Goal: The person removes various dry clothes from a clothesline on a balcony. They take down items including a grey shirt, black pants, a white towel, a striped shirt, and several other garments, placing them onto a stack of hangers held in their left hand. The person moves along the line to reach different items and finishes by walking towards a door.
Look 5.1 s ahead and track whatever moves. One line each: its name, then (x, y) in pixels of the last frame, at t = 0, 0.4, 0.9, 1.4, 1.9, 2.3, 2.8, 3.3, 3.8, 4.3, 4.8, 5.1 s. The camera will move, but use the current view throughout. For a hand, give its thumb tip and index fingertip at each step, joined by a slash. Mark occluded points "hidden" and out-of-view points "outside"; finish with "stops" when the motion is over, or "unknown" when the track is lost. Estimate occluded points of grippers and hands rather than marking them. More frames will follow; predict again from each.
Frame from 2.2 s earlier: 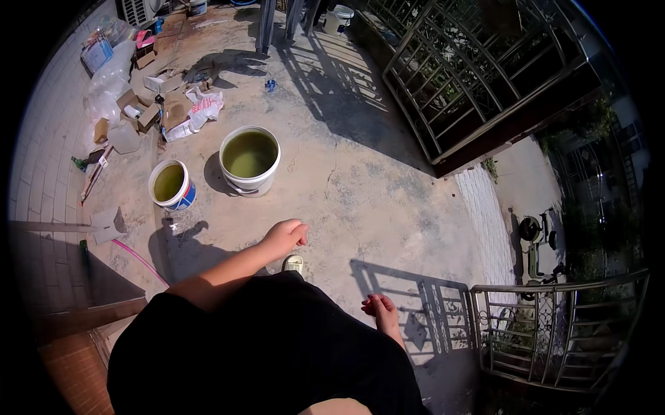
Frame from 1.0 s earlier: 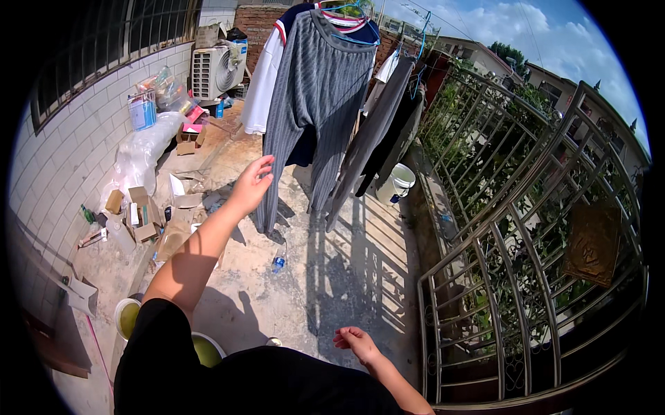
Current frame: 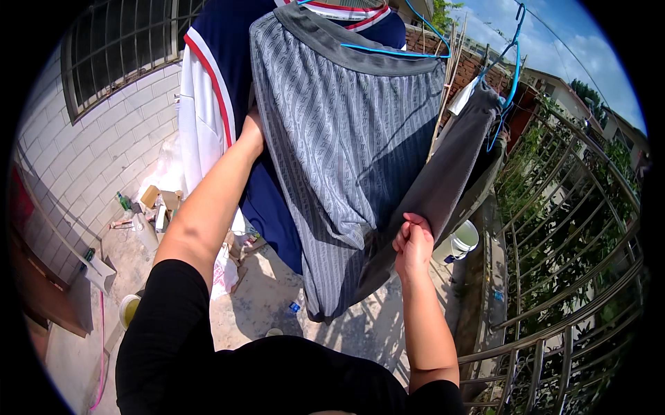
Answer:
grey patterned pants on blue hanger: (343, 145) (333, 111) (314, 114) (307, 113) (307, 113) (307, 113) (307, 113) (307, 113) (339, 119) (343, 111) (315, 98) (353, 88)
plain dark grey pants on blue hanger: (447, 176) (447, 176) (442, 177) (466, 169) (324, 228) (256, 252) (178, 267) (186, 276) (207, 279) (216, 294) (223, 282) (230, 276)
navy jersey with white sleeves on hanger: (229, 88) (229, 88) (229, 88) (229, 88) (229, 88) (256, 37) (264, 59) (216, 243) (229, 295) (211, 275) (236, 279) (256, 280)
left hand: (282, 105)/(292, 105) (325, 81)/(332, 73) (283, 25)/(290, 2) outside (298, 111)/(313, 127) (151, 162)/(179, 164) (63, 211)/(69, 199) (140, 156)/(156, 147) (153, 168)/(156, 167) (133, 188)/(136, 176) (150, 162)/(160, 151) (170, 139)/(182, 132)
right hand: (406, 222)/(401, 215) (398, 153)/(403, 137) (504, 68)/(502, 71) (481, 41)/(474, 37) (344, 92)/(342, 114) outside outside (165, 99)/(174, 90) outside outside outside outside

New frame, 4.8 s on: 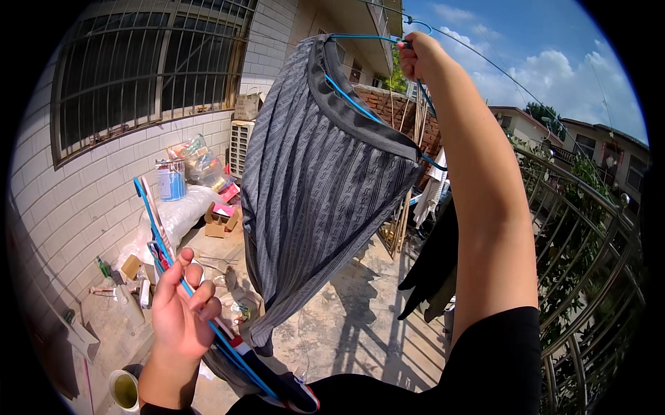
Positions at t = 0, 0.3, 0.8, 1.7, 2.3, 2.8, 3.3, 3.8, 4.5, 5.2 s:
grey patterned pants on blue hanger: (322, 182) (361, 170) (329, 297) (386, 261) (391, 247) (389, 230) (375, 214) hidden hidden hidden
plain dark grey pants on blue hanger: (231, 368) (224, 341) (291, 304) (413, 245) (413, 216) (396, 189) (384, 177) (380, 177) (399, 164) (395, 158)
navy jersey with white sleeves on hanger: (265, 373) (287, 369) (334, 336) (417, 262) (415, 242) (403, 223) (386, 211) (388, 204) (401, 180) (399, 184)
black pants on blue hanger: (433, 254) (433, 254) (433, 254) (452, 233) (422, 204) (433, 198) (402, 164) (399, 154) (408, 151) (406, 146)
white T-shirt on hanger: (431, 192) (431, 192) (431, 192) (431, 192) (431, 192) (431, 192) (431, 192) (431, 192) (415, 152) (418, 147)
left hand: (173, 264)/(186, 252) (194, 236)/(212, 231) (282, 216)/(313, 217) (385, 189)/(392, 191) (384, 178)/(390, 184) (375, 164)/(382, 172) (369, 156)/(379, 156) (360, 152)/(366, 149) (384, 147)/(386, 146) (384, 146)/(389, 146)
right hand: (407, 40)/(407, 47) (430, 50)/(431, 61) (310, 197)/(322, 213) (461, 230)/(466, 233) (419, 210)/(419, 214) (454, 162)/(451, 163) (411, 159)/(407, 158) (428, 152)/(429, 153) (415, 133)/(415, 133) (438, 131)/(434, 136)

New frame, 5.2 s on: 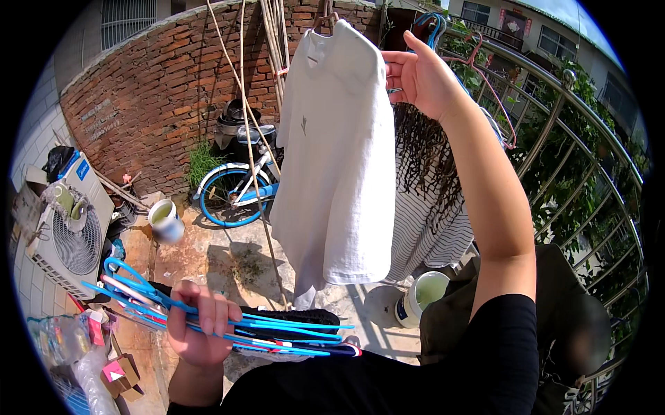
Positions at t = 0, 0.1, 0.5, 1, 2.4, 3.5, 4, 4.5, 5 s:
plain dark grey pants on blue hanger: (265, 356) (261, 354) (266, 352) (293, 358) (327, 370) (343, 358) (352, 379) (307, 381) (254, 391)
navy jersey with white sleeves on hanger: (322, 350) (314, 346) (315, 340) (284, 340) (366, 349) (381, 354) (394, 379) (351, 370) (291, 371)
black pants on blue hanger: (286, 322) (283, 321) (287, 315) (269, 315) (322, 339) (353, 342) (372, 356) (315, 353) (246, 363)
white T-shirt on hanger: (335, 156) (335, 156) (348, 128) (302, 194) (333, 313) (376, 339) (413, 354) (344, 323) (288, 314)
white striped shirt on hanger: (431, 213) (431, 213) (431, 213) (431, 213) (381, 161) (407, 294) (286, 227) (296, 310) (205, 360)
blue hanger with dried bean strands: (426, 145) (426, 145) (426, 145) (426, 145) (426, 145) (426, 145) (426, 145) (407, 99) (269, 68)
left hand: (174, 299)/(192, 287) (177, 292)/(195, 282) (176, 287)/(198, 265) (171, 294)/(199, 223) (191, 351)/(205, 338) (251, 312)/(276, 276) (286, 314)/(333, 264) (198, 332)/(215, 308) (158, 358)/(165, 331)
right hand: (400, 38)/(371, 60) (380, 24)/(354, 54) (360, 11)/(353, 17) (295, 310)/(264, 272) (410, 64)/(405, 72) (459, 297)/(453, 294) (390, 322)/(390, 316) (474, 106)/(477, 99) (319, 39)/(319, 38)

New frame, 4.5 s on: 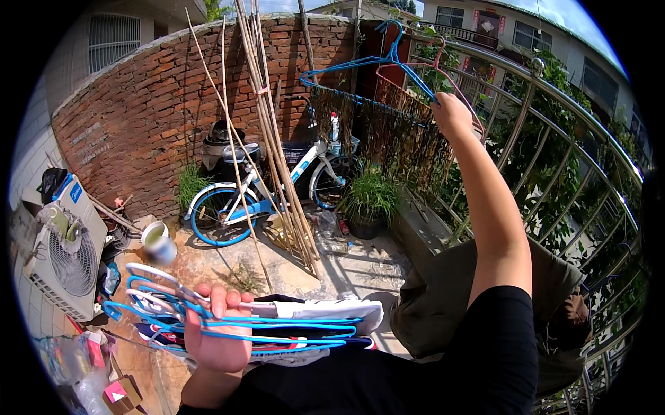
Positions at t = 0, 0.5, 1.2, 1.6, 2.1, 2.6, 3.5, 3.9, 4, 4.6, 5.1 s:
plain dark grey pants on blue hanger: (291, 358) (242, 372) (159, 392) (143, 372) (147, 359) (200, 341) (295, 305) (317, 290) (319, 289) (256, 308) (213, 350)
navy jersey with white sleeves on hanger: (332, 344) (275, 348) (155, 379) (143, 358) (151, 347) (217, 329) (325, 290) (344, 276) (345, 276) (296, 297) (246, 352)
black pants on blue hanger: (296, 330) (233, 343) (144, 369) (132, 353) (143, 339) (192, 321) (282, 284) (304, 271) (306, 270) (262, 289) (216, 331)
white T-shirt on hanger: (327, 311) (259, 313) (146, 345) (136, 330) (151, 319) (212, 303) (310, 265) (329, 252) (330, 251) (289, 274) (245, 322)
white striped shirt on hanger: (281, 301) (164, 366) (82, 398) (68, 373) (69, 336) (200, 282) hidden hidden hidden (299, 250) hidden
blue hanger with dried bean strands: (369, 104) (241, 86) (80, 138) (89, 134) (100, 132) (96, 147) stops
blue hanger with dried bean strands: (390, 109) (390, 109) (390, 109) (390, 109) (390, 109) (390, 109) (390, 109) (390, 109) (390, 109) (390, 109) (403, 88)
left hand: (188, 313)/(204, 290) (151, 344)/(158, 317) (111, 391)/(103, 367) (100, 371)/(94, 347) (100, 342)/(101, 321) (123, 314)/(131, 295) (189, 272)/(201, 252) (216, 260)/(228, 240) (218, 260)/(229, 241) (181, 273)/(196, 255) (155, 299)/(173, 280)
right hand: (432, 101)/(435, 95) (284, 57)/(284, 56) (95, 98)/(98, 95) (109, 123)/(130, 92) (120, 122)/(125, 123) (336, 168)/(377, 155) (450, 157)/(465, 156) (442, 125)/(440, 134) (444, 125)/(439, 136) (429, 107)/(421, 105) (428, 69)/(431, 75)

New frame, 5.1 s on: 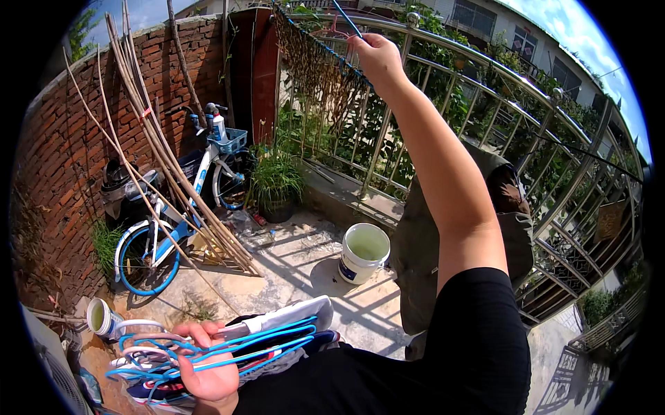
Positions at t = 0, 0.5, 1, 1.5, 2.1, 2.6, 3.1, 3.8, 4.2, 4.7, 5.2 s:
plain dark grey pants on blue hanger: (275, 366) (364, 400) outside outside (533, 384) (567, 343) (560, 312) (569, 306) (590, 333) (612, 355) hidden
navy jersey with white sleeves on hanger: (306, 343) (397, 380) outside outside (539, 403) (572, 352) (549, 281) (558, 262) (594, 307) (615, 354) hidden
white T-shirt on hanger: (286, 316) (378, 351) (501, 410) outside (549, 387) (576, 343) (585, 291) (553, 263) (604, 336) hidden hidden
white striped shirt on hanger: hidden hidden hidden hidden hidden hidden hidden hidden (608, 317) (621, 333) hidden
blue hanger with dried bean strands: (322, 62) (413, 250) (610, 334) hidden hidden hidden hidden hidden hidden hidden hidden
left hand: (183, 359)/(186, 326) (267, 412)/(267, 369) outside/(464, 413) (517, 414)/(532, 399) (541, 340)/(547, 336) (568, 311)/(575, 308) (575, 278)/(583, 270) (590, 303)/(590, 303) (603, 330)/(606, 326) unknown
right hand: (354, 43)/(353, 48) (522, 242)/(520, 234) unknown

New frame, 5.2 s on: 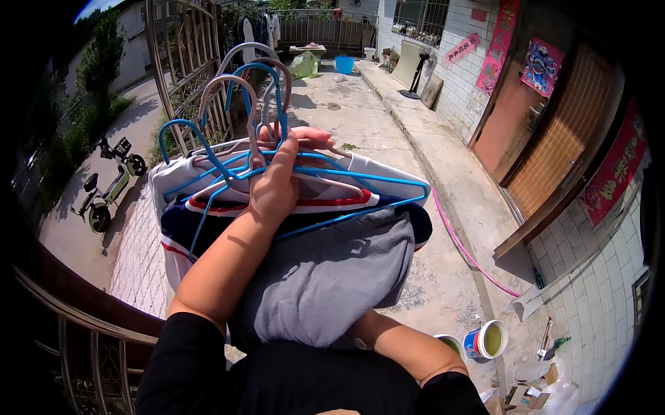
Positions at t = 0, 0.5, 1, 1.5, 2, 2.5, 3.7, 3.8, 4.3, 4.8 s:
plain dark grey pants on blue hanger: (322, 280) (340, 146) (335, 87) (331, 65) (301, 56) (276, 50) (250, 49) (252, 48) (264, 42) (273, 41)
navy jersey with white sleeves on hanger: (322, 211) (357, 127) (347, 78) (339, 59) (305, 50) (278, 46) (251, 45) (254, 44) (267, 38) (275, 38)
white T-shirt on hanger: (379, 174) (371, 122) (350, 73) (342, 56) (302, 49) (276, 45) (254, 43) (256, 42) (269, 37) (274, 37)
white striped shirt on hanger: (213, 156) (292, 96) (303, 69) (306, 52) (277, 50) (256, 46) (232, 49) (235, 47) (248, 40) (256, 38)
green and white polo shirt on hanger: (246, 36) (246, 36) (246, 36) (246, 36) (246, 36) (246, 36) (249, 37) (253, 35) (273, 36) (267, 44)
left hand: (286, 128)/(313, 132) (324, 96)/(329, 99) (321, 69)/(327, 70) (321, 54)/(325, 53) (285, 49)/(289, 48) (261, 45)/(265, 45) (236, 47)/(239, 46) (238, 46)/(241, 45) (254, 38)/(254, 38) (264, 37)/(266, 36)
right hand: (312, 282)/(292, 278) (338, 128)/(320, 140) (378, 76)/(366, 80) (361, 77)/(356, 78) (308, 61)/(306, 63) (279, 58)/(278, 60) (247, 19)/(247, 20) (253, 15)/(253, 15) (281, 17)/(280, 17) (277, 38)/(274, 39)

